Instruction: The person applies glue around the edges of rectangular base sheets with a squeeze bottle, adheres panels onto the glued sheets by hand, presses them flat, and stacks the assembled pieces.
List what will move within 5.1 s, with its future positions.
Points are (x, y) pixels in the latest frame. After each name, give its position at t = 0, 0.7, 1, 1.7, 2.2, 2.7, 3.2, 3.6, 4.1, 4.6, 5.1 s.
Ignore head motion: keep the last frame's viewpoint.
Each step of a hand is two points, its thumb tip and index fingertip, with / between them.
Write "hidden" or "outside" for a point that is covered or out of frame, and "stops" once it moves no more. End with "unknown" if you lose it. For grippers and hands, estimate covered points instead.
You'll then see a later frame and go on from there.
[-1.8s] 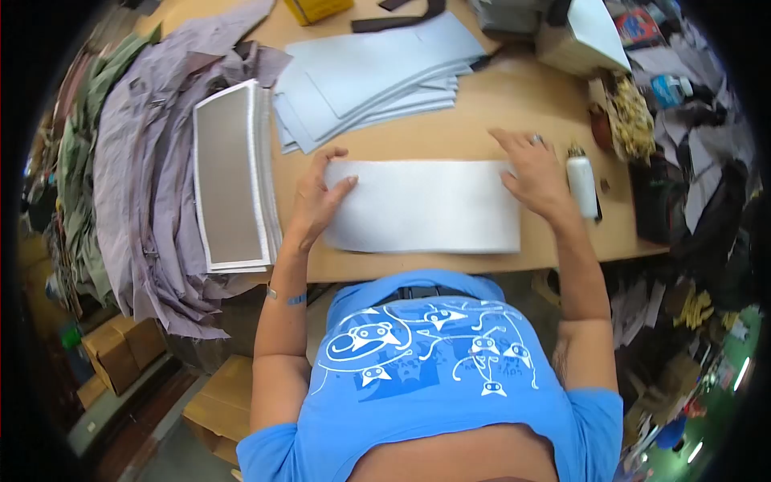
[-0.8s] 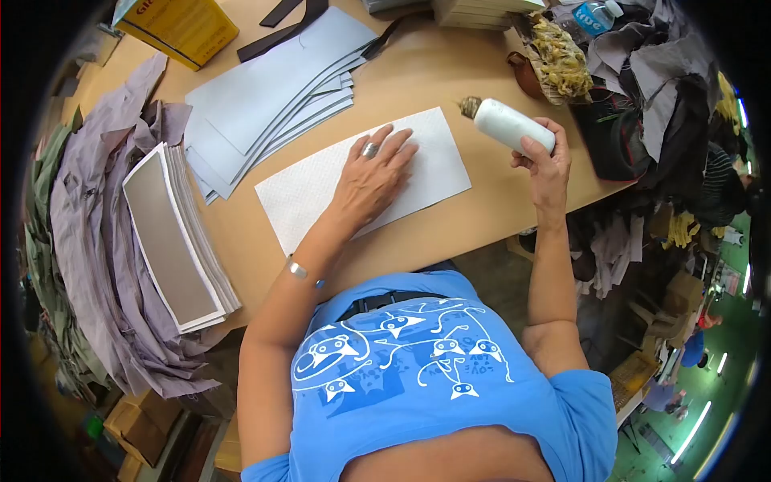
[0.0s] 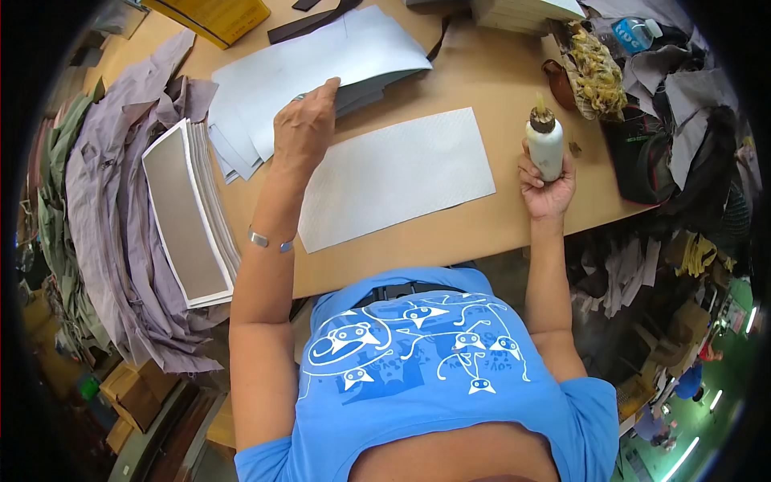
white glue squeeze bottle: (545, 147) (519, 150) (499, 151) (513, 150) (525, 146) (533, 143) (519, 138) (515, 141) (532, 140) (515, 142) (518, 143)
light blue panel: (323, 70) (400, 177) (386, 186) (388, 182) stops
light blue panel: (343, 63) (396, 108) (373, 105) (332, 65) (310, 77) stops
left hand: (324, 100)/(334, 82) (342, 143)/(326, 121) (309, 135)/(302, 125) (294, 95)/(295, 62) (404, 169)/(410, 133) (418, 175)/(430, 151) stops
right hand: (567, 156)/(535, 135) (546, 159)/(517, 142) (530, 158)/(505, 147) (540, 157)/(512, 142) (552, 158)/(531, 142) (540, 149)/(554, 128) (528, 150)/(537, 124) (530, 157)/(531, 130) (540, 151)/(550, 126) (528, 158)/(530, 131) (533, 158)/(531, 133)

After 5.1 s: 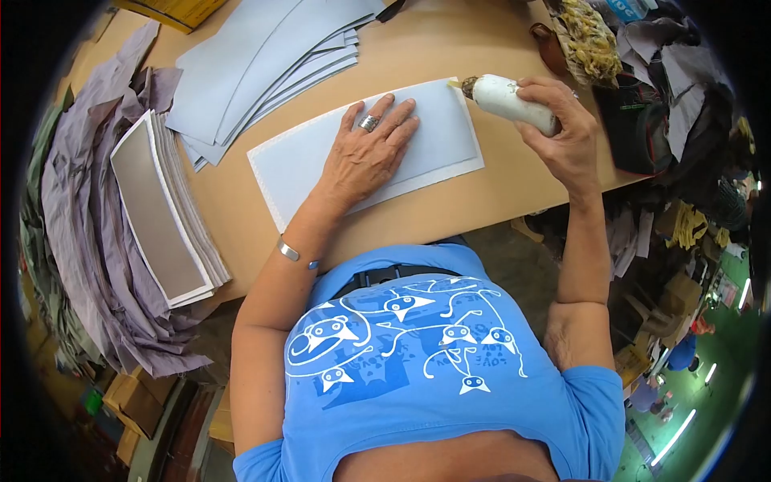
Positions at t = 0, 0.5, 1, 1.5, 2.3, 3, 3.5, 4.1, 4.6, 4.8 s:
white glue squeeze bottle: (511, 102) (511, 114) (521, 151) (515, 146) (507, 206) (417, 232) (334, 255) (495, 148) (465, 132) (474, 130)
left hand: (401, 143)/(414, 120) (397, 143)/(413, 121) (394, 147)/(423, 120) (394, 146)/(424, 122) (368, 138)/(403, 122) (369, 136)/(407, 122) (374, 137)/(409, 121) (331, 135)/(344, 120) (268, 181)/(266, 163) (267, 183)/(265, 164)
right hand: (526, 120)/(524, 94) (528, 131)/(525, 103) (536, 171)/(537, 147) (527, 165)/(533, 142) (510, 227)/(525, 206) (431, 252)/(431, 235) (356, 268)/(336, 257) (508, 160)/(519, 141) (474, 147)/(489, 124) (477, 144)/(492, 121)

